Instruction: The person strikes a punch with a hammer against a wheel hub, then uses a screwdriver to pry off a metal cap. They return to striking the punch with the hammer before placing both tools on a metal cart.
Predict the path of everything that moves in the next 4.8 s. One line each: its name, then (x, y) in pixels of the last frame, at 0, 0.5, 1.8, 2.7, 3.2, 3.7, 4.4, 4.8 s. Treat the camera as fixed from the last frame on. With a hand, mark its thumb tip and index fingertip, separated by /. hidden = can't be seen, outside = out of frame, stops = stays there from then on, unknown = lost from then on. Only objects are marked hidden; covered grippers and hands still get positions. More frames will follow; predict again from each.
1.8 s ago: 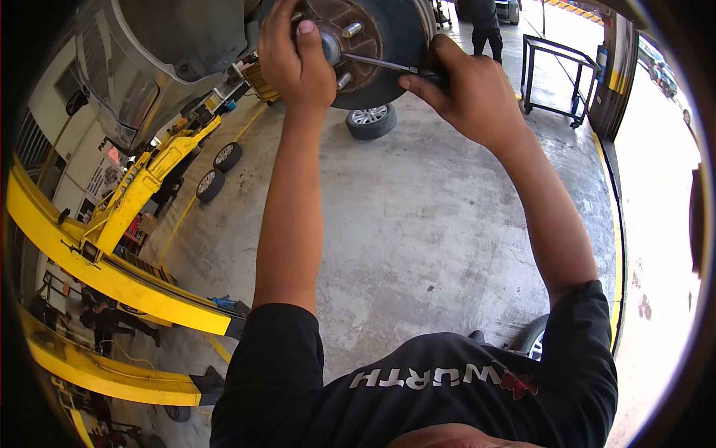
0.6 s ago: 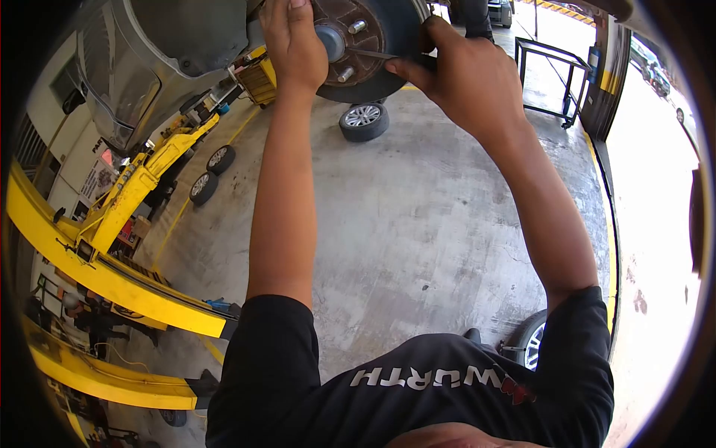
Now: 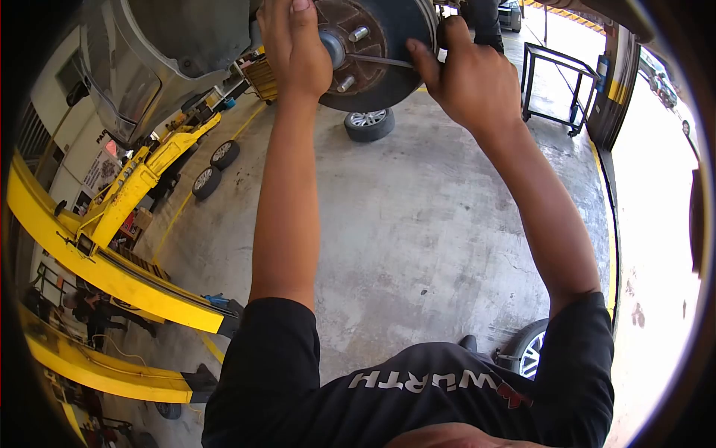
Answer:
black-handled flat screwdriver: (412, 66) (417, 63) (413, 51) (414, 38) (418, 69) (413, 31) (413, 29) (406, 30)
left hand: outside outside (275, 2)/outside outside (314, 34)/(284, 15) (273, 6)/outside (270, 2)/outside (274, 9)/outside
right hand: (415, 46)/(446, 41) (431, 35)/(457, 32) (420, 30)/(446, 34) (426, 1)/(446, 13) (431, 42)/(447, 54) outside/(441, 6) outside outside/(448, 6)

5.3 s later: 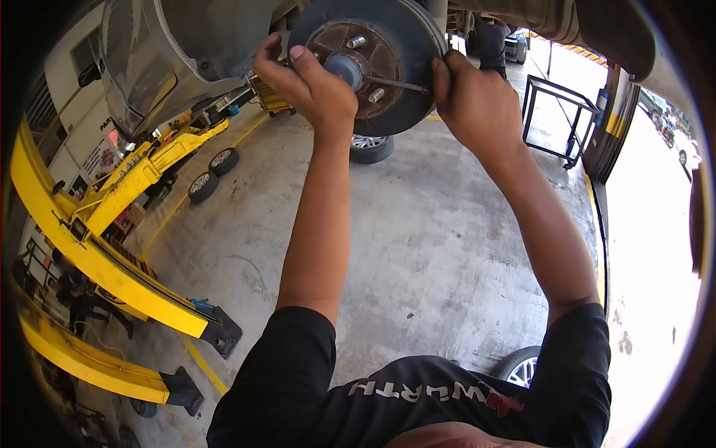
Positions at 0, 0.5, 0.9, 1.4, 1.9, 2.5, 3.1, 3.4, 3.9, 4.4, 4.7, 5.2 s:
black-handled flat screwdriver: (426, 90) (438, 65) (410, 69) (417, 77) (480, 260) (493, 353) (431, 344) (432, 373) (389, 322) (449, 337) (410, 337) (457, 334)
grey metal hub dust cap: (342, 74) (342, 74) (342, 74) (342, 74) (338, 77) (234, 205) (156, 140) (159, 139) hidden hidden hidden hidden
ball-peen hammer with metal handle: hidden hidden hidden hidden hidden hidden hidden (491, 383) (491, 383) (491, 383) (493, 383) (473, 378)
left hand: (295, 48)/(277, 36) (297, 26)/(283, 10) (308, 25)/(296, 12) (310, 28)/(297, 14) (350, 97)/(327, 55) (250, 209)/(232, 193) (162, 140)/(153, 136) (165, 139)/(155, 135) (379, 319)/(398, 303) (446, 343)/(437, 335) (414, 345)/(400, 338) (462, 340)/(447, 338)
right hand: (437, 66)/(450, 76) (452, 30)/(470, 44) (432, 46)/(453, 53) (428, 46)/(445, 57) (486, 244)/(488, 262) (489, 353)/(492, 358) (433, 336)/(432, 349) (433, 365)/(432, 379) (389, 324)/(387, 329) (499, 364)/(494, 361) (509, 382)/(512, 388) (489, 379)/(485, 383)

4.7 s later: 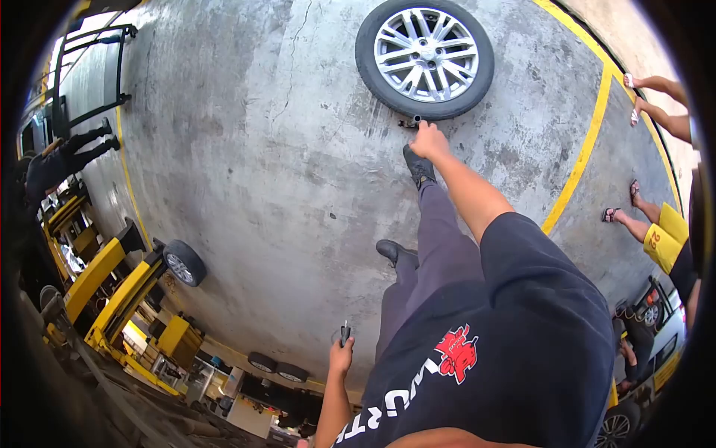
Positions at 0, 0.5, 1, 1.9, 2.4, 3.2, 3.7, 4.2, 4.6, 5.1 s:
black-handled flat screwdriver: (345, 334) (332, 288) (269, 260) (124, 85) (102, 105) (86, 172) (39, 285) (49, 287) (56, 289) (60, 297)
ball-peen hammer with metal handle: (413, 123) (404, 131) (202, 71) outside (112, 40) (102, 94) (97, 159) (106, 195) (115, 221) (105, 249)
brake drum with four studs and centre cap: hidden hidden hidden hidden hidden (69, 328) (62, 317) (56, 310) (51, 305) (51, 305)
left hand: (352, 336)/(348, 340) (338, 290)/(339, 299) (274, 253)/(274, 260) (123, 80)/(127, 90) (99, 102)/(106, 107) (83, 169)/(88, 168) (43, 287)/(39, 288) unknown
right hand: (412, 142)/(424, 126) (406, 138)/(411, 140) (191, 35)/(187, 23) unknown

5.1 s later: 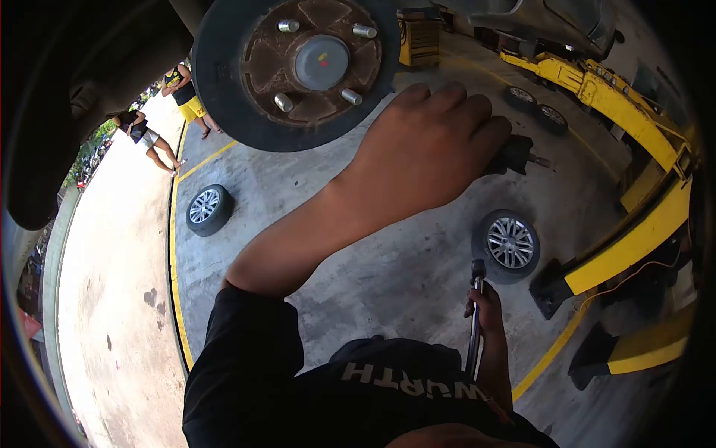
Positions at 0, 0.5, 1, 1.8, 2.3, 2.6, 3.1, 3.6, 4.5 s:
black-handled flat screwdriver: (498, 152) (474, 96) (449, 78) (425, 63) (425, 69) (421, 59) (425, 59) (427, 59) (418, 54)
ball-peen hammer with metal handle: (477, 305) (481, 217) (454, 195) (457, 239) (472, 233) (492, 137) (492, 81) (473, 101) (490, 82)
left hand: (479, 159)/(494, 132) (469, 97)/(483, 84) (452, 89)/(450, 66) (427, 67)/(425, 51) (418, 62)/(420, 53) (410, 47)/(414, 44) (413, 47)/(417, 44) (411, 43)/(416, 43) (409, 45)/(413, 40)
right hand: (473, 290)/(473, 285) (476, 199)/(470, 199) (447, 204)/(441, 199) (448, 245)/(454, 243) (467, 240)/(466, 237) (496, 140)/(479, 135) (513, 75)/(472, 75) (488, 97)/(451, 96) (502, 69)/(476, 88)

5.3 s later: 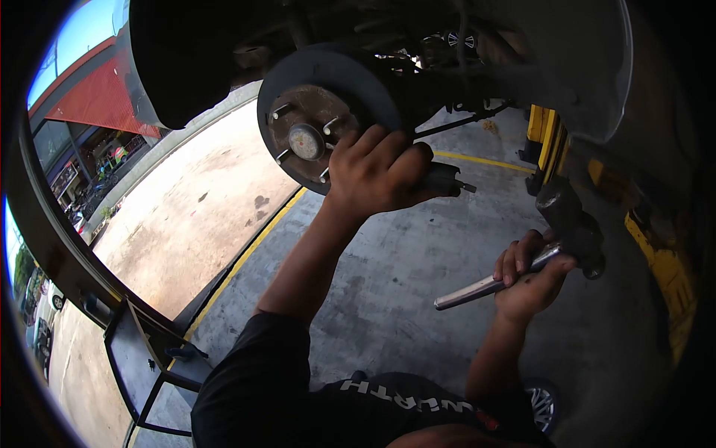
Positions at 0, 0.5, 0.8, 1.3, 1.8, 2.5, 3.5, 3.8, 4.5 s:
black-handled flat screwdriver: (428, 176) (424, 177) (425, 181) (427, 176) (427, 176) (409, 228) (439, 248) (422, 199) (414, 197)
ball-peen hammer with metal handle: (541, 259) (542, 253) (519, 246) (531, 250) (547, 257) (532, 271) (494, 280) (495, 289) (497, 285)
left hand: (443, 177)/(410, 155) (435, 169)/(412, 156) (429, 169)/(413, 158) (426, 159)/(414, 158) (431, 156)/(413, 158) (427, 198)/(398, 201) (427, 250)/(436, 230) (426, 205)/(416, 189) (418, 197)/(408, 187)
right hand: (577, 263)/(538, 231) (577, 254)/(538, 231) (551, 246)/(512, 230) (565, 261)/(527, 228) (576, 266)/(539, 240) (564, 270)/(530, 246) (515, 273)/(489, 264) (519, 280)/(494, 271) (514, 278)/(491, 273)

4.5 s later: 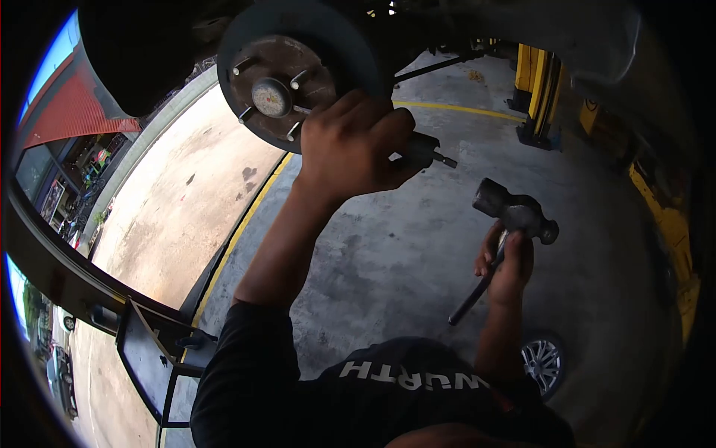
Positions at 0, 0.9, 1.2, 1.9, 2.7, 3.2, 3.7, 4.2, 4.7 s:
black-handled flat screwdriver: (403, 143) (402, 132) (403, 123) (409, 122) (410, 105) (411, 104) (411, 103) (406, 104) (401, 99)
ball-peen hammer with metal handle: (503, 239) (496, 233) (522, 216) (553, 201) (578, 206) (585, 207) (579, 208) (548, 184) (526, 174)
left hand: (407, 143)/(394, 133) (413, 132)/(401, 118) (412, 115)/(398, 107) (410, 102)/(396, 99) (403, 89)/(400, 85) (404, 92)/(403, 81) (400, 93)/(399, 81) (399, 93)/(403, 80) (396, 87)/(401, 77)
right hand: (522, 231)/(495, 225) (507, 227)/(484, 221) (540, 214)/(505, 202) (581, 205)/(535, 174) (620, 213)/(574, 173) (627, 212)/(583, 175) (616, 213)/(572, 173) (574, 183)/(529, 171) (545, 166)/(507, 163)

